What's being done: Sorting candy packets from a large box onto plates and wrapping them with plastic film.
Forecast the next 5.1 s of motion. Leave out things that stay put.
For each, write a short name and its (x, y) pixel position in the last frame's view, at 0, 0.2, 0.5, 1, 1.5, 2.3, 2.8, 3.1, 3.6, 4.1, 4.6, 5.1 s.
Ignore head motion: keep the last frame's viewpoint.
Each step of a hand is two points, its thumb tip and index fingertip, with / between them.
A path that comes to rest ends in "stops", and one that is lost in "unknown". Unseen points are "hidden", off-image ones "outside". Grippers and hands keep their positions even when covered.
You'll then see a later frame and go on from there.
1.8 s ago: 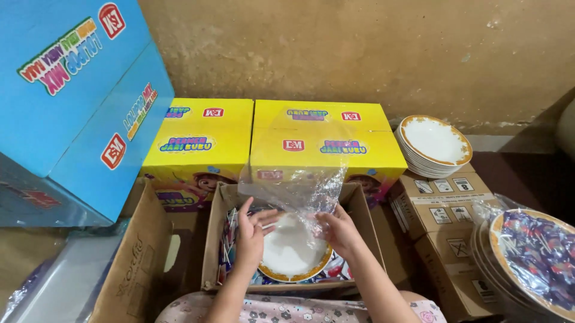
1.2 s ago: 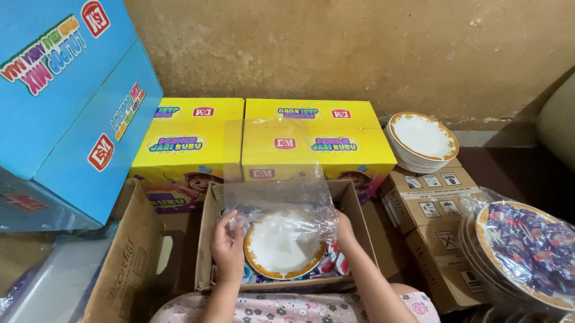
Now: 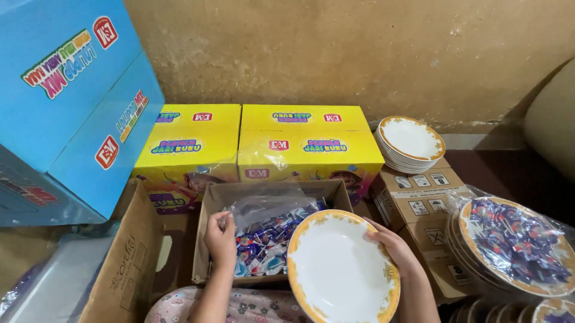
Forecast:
white plate with gold rim: (343, 267) (317, 273) (305, 276) (307, 267) (308, 252) (311, 235) (300, 246) (290, 246) (284, 245) stops
clear plastic bag: (261, 197) (269, 205) (269, 206) (274, 211) (282, 210) (298, 223) (296, 232) (290, 236) (285, 233) (282, 232) (283, 233) (283, 245)
left hand: (231, 219)/(229, 215) (238, 219)/(237, 217) (247, 222)/(243, 218) (257, 230)/(255, 222) (258, 241)/(255, 224) (288, 277)/(288, 262) (280, 273)/(283, 259) (265, 266)/(267, 251) (255, 263)/(248, 250) (257, 263)/(252, 268) (249, 259)/(247, 250) (244, 252)/(247, 240)
right hand: (371, 235)/(365, 222) (346, 238)/(339, 225) (335, 241)/(329, 229) (341, 240)/(335, 233) (348, 234)/(341, 230) (350, 236)/(355, 224) (345, 244)/(339, 241) (343, 258)/(336, 244) (335, 255)/(336, 254) (324, 262)/(323, 250) (329, 251)/(328, 251) (321, 246)/(315, 250)

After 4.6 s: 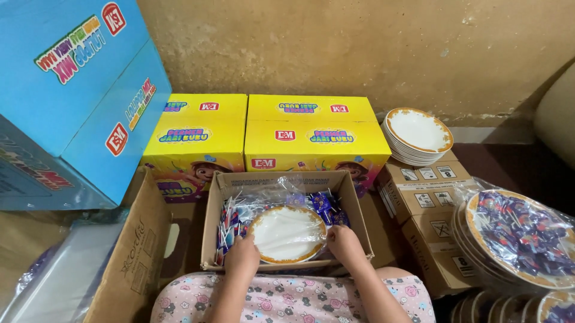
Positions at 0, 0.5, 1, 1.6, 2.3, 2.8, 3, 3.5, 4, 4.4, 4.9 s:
white plate with gold rim: (287, 234) (286, 233) (291, 241) (282, 233) (289, 233) (290, 241) (289, 244) (293, 234) (286, 240) (290, 247) (294, 243)
clear plastic bag: (286, 222) (286, 233) (291, 244) (286, 238) (289, 240) (292, 246) (291, 248) (294, 240) (286, 245) (290, 251) (292, 247)
left hand: (252, 247)/(250, 238) (247, 239)/(250, 228) (237, 240)/(242, 219) (248, 263)/(252, 247) (261, 264)/(256, 256) (249, 252)/(254, 241) (246, 253)/(245, 242) (262, 255)/(261, 250) (244, 251)/(242, 242) (242, 244)/(244, 236) (260, 267)/(252, 254)
right hand: (331, 240)/(330, 240) (324, 235)/(318, 238) (346, 220)/(342, 225) (338, 230)/(330, 227) (324, 243)/(325, 238) (331, 234)/(335, 233) (336, 233)/(333, 227) (327, 247)/(331, 228) (329, 238)/(324, 236) (338, 232)/(343, 228) (339, 231)/(337, 228)

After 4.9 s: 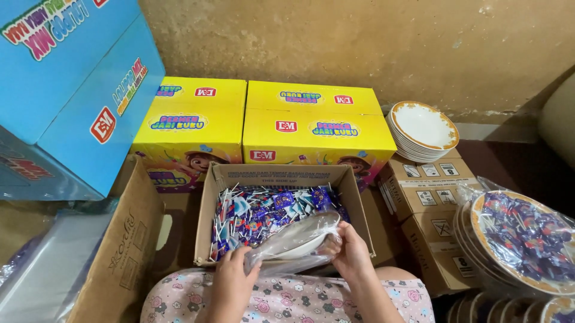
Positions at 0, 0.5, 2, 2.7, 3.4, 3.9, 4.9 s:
white plate with gold rim: (295, 240) (288, 238) (298, 127) stops
clear plastic bag: (293, 245) (289, 243) (300, 129) stops
left hand: (258, 264)/(249, 250) (245, 248)/(242, 236) (277, 136)/(268, 129) (257, 149)/(259, 148) (298, 146)/(295, 132) (293, 161)/(298, 150) (270, 220)/(268, 220)
right hand: (340, 228)/(338, 225) (335, 225)/(327, 218) (349, 140)/(346, 137) (343, 143)/(343, 141) (356, 136)/(359, 136) (322, 192)/(317, 189) (318, 204)/(310, 199)

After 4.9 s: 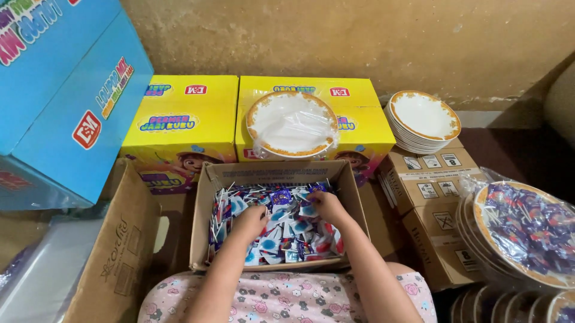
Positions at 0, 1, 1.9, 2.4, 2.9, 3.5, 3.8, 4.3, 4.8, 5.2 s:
purple lollipop packet: hidden hidden (299, 153) (290, 138) (281, 114) (275, 115) stops
purple lollipop packet: hidden hidden hidden hidden hidden (271, 203) (278, 211) (271, 211) (282, 131) (286, 115)
left hand: (266, 219)/(265, 219) (263, 224)/(268, 214) (266, 223)/(267, 221) (267, 224)/(267, 223) (268, 224)/(267, 222) (272, 211)/(275, 207) (279, 220)/(283, 217) (279, 210)/(282, 204) (268, 204)/(269, 196) (270, 204)/(272, 200)
right hand: (316, 200)/(307, 196) (315, 223)/(318, 219) (316, 166)/(316, 165) (290, 155)/(294, 152) (276, 144)/(287, 142) (285, 214)/(276, 204) (284, 215)/(283, 208) (287, 210)/(286, 204) (292, 140)/(296, 145) (303, 130)/(302, 134)

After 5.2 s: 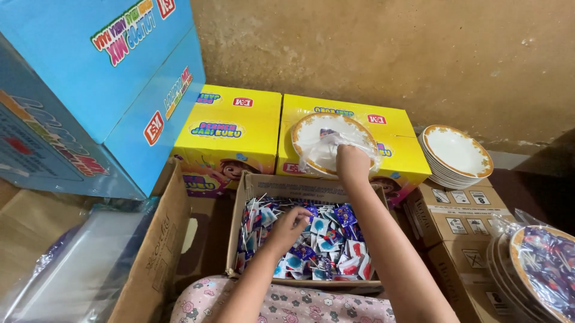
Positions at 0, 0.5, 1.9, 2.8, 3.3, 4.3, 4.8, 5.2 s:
purple lollipop packet: hidden hidden (337, 158) (314, 137) (315, 147) stops
purple lollipop packet: hidden hidden hidden hidden hidden (308, 223) (348, 166) (345, 145)
left hand: (308, 220)/(310, 216) (287, 241)/(289, 235) (294, 228)/(295, 226) (297, 228)/(296, 226) (297, 230)/(297, 228) (311, 230)/(308, 218) (303, 222)/(306, 214) (296, 236)/(300, 233)
right hand: (345, 153)/(343, 156) (319, 204)/(316, 203) (349, 172)/(351, 172) (319, 159)/(319, 149) (322, 169)/(339, 156) (320, 222)/(319, 219) (360, 184)/(359, 182) (352, 160)/(353, 167)

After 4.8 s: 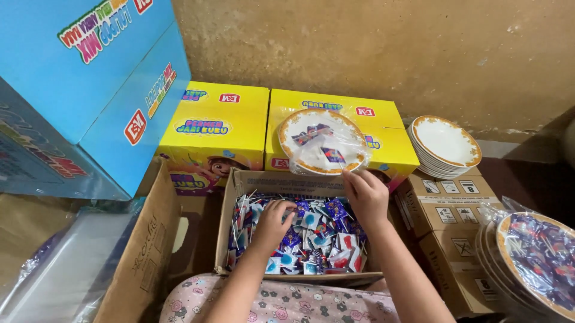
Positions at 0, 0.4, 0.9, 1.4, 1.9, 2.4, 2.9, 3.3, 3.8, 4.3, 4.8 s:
purple lollipop packet: (333, 156) (332, 135) (330, 146) stops
purple lollipop packet: hidden hidden hidden hidden hidden hidden (327, 152) (305, 135) stops
purple lollipop packet: hidden hidden hidden hidden hidden hidden hidden hidden (300, 232) (298, 222) (329, 159)
left hand: (292, 215)/(295, 206) (287, 229)/(290, 226) (284, 232)/(292, 232) (281, 245)/(289, 243) (275, 238)/(283, 232) (284, 239)/(283, 240) (279, 239)/(283, 240) (285, 248)/(285, 243) (295, 230)/(294, 222) (291, 229)/(300, 215) (286, 241)/(294, 239)
right hand: (346, 174)/(345, 172) (340, 150)/(340, 157) (325, 199)/(316, 186) (312, 234)/(308, 233) (314, 226)/(310, 224) (341, 230)/(343, 231) (341, 165)/(343, 170) (319, 154)/(325, 157) (315, 210)/(312, 207) (318, 212)/(317, 214) (348, 175)/(353, 176)

